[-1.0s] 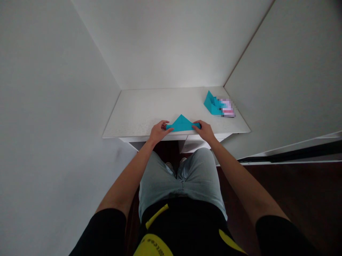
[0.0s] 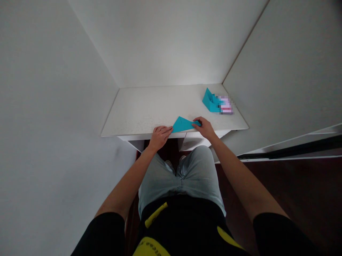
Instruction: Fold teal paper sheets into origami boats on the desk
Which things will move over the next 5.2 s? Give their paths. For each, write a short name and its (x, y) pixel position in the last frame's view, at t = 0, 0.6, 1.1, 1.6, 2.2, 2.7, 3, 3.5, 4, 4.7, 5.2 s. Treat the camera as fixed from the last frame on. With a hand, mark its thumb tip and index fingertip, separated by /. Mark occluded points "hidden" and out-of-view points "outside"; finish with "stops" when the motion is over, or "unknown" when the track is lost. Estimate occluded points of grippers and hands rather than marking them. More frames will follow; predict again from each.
teal origami paper: (182, 125) (184, 123) (184, 123) (184, 122) (186, 124) (186, 123) (185, 122) (185, 121) (185, 120) (182, 114) (177, 124)
left hand: (170, 134)/(175, 130) (174, 134)/(176, 130) (173, 132)/(175, 130) (173, 129)/(174, 129) (181, 131)/(180, 123) (183, 131)/(181, 121) (182, 129)/(181, 120) (181, 129)/(180, 119) (180, 126)/(179, 119) (177, 121)/(177, 113) (168, 121)/(172, 117)
right hand: (193, 124)/(193, 122) (195, 123)/(199, 119) (196, 121)/(195, 123) (194, 125)/(194, 121) (194, 124)/(194, 119) (191, 125)/(195, 113) (188, 125)/(195, 112) (189, 124)/(198, 109) (188, 124)/(199, 108) (181, 121)/(182, 117) (186, 121)/(180, 117)

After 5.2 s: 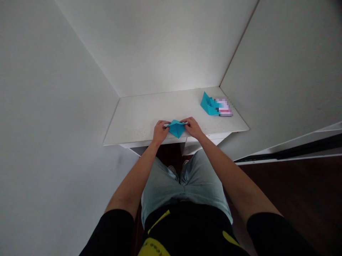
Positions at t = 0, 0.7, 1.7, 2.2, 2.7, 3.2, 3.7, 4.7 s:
left hand: (168, 126)/(171, 123) (176, 133)/(176, 123) (177, 137)/(177, 130) (173, 129)/(174, 130) (172, 130)/(177, 125) (177, 142)/(176, 125) (173, 126)/(174, 124) (175, 139)/(176, 130)
right hand: (185, 125)/(180, 122) (181, 130)/(180, 129) (183, 137)/(181, 130) (185, 129)/(183, 125) (179, 131)/(176, 125) (184, 140)/(181, 127) (185, 126)/(185, 125) (184, 138)/(181, 128)

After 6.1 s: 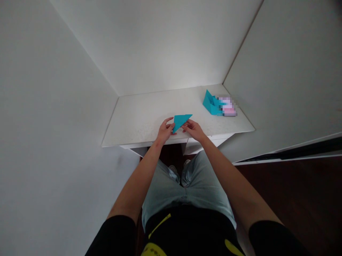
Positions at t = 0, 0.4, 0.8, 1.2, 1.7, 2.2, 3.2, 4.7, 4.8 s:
left hand: (177, 123)/(173, 118) (176, 123)/(174, 117) (179, 127)/(175, 117) (184, 134)/(179, 121) (174, 125)/(176, 121) (179, 128)/(175, 121) (164, 116)/(169, 118) (181, 135)/(179, 125) (181, 136)/(179, 126)
right hand: (181, 127)/(179, 122) (181, 126)/(180, 123) (182, 125)/(182, 123) (182, 128)/(180, 126) (184, 124)/(181, 123) (181, 128)/(181, 121) (193, 115)/(194, 119) (184, 123)/(186, 125) (186, 122)/(189, 116)

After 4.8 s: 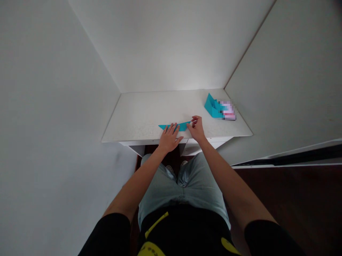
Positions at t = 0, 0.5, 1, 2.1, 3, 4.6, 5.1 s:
teal origami paper: (178, 127) (176, 127) (176, 128) (177, 126) (182, 128) (209, 113) (209, 113)
left hand: (182, 137)/(180, 126) (180, 138)/(175, 125) (173, 135)/(164, 123) (173, 130)/(175, 128) (178, 128)/(176, 129) (167, 128)/(159, 120) (166, 128)/(159, 120)
right hand: (187, 123)/(191, 117) (177, 135)/(176, 124) (186, 134)/(186, 123) (188, 132)/(190, 117) (191, 130)/(192, 129) unknown

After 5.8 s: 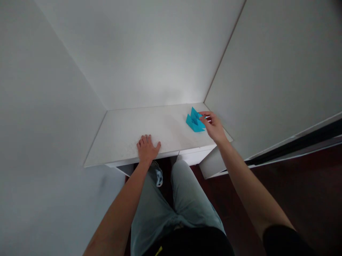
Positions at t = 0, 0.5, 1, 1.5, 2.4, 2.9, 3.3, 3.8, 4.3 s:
teal origami paper: (194, 124) (184, 124) (160, 121) (157, 123) (162, 122) (163, 119) (156, 113) (154, 113) (154, 111)
left hand: (158, 142)/(150, 135) (159, 143)/(151, 136) (143, 124)/(137, 121) (161, 120)/(161, 116) (157, 119)/(157, 113) (158, 118)/(160, 118) (151, 114)/(150, 110) (148, 113)/(147, 110) (148, 116)/(146, 112)
right hand: (201, 118)/(199, 114) (186, 128)/(186, 128) (166, 123)/(164, 124) (164, 117)/(161, 119) (164, 113)/(166, 116) (168, 109)/(170, 112) (158, 122)/(161, 122) (160, 122)/(161, 123) (163, 112)/(165, 113)

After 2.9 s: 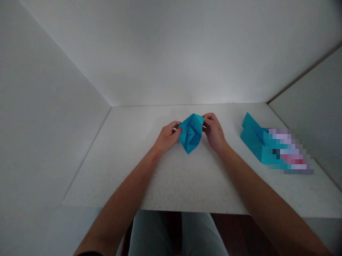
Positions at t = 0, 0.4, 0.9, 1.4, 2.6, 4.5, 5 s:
teal origami paper: (191, 132) (181, 122) (177, 120) (178, 117) (191, 127) (187, 128) (190, 135)
left hand: (182, 128)/(185, 127) (171, 121)/(170, 114) (167, 120)/(166, 112) (167, 121)/(163, 113) (186, 127)/(186, 128) (173, 115)/(175, 124) (169, 113)/(168, 118)
right hand: (203, 117)/(205, 121) (181, 139)/(188, 139) (185, 137)/(187, 137) (196, 125)/(198, 125) (198, 126)/(195, 122) (209, 117)/(214, 123) (218, 112)/(220, 118)

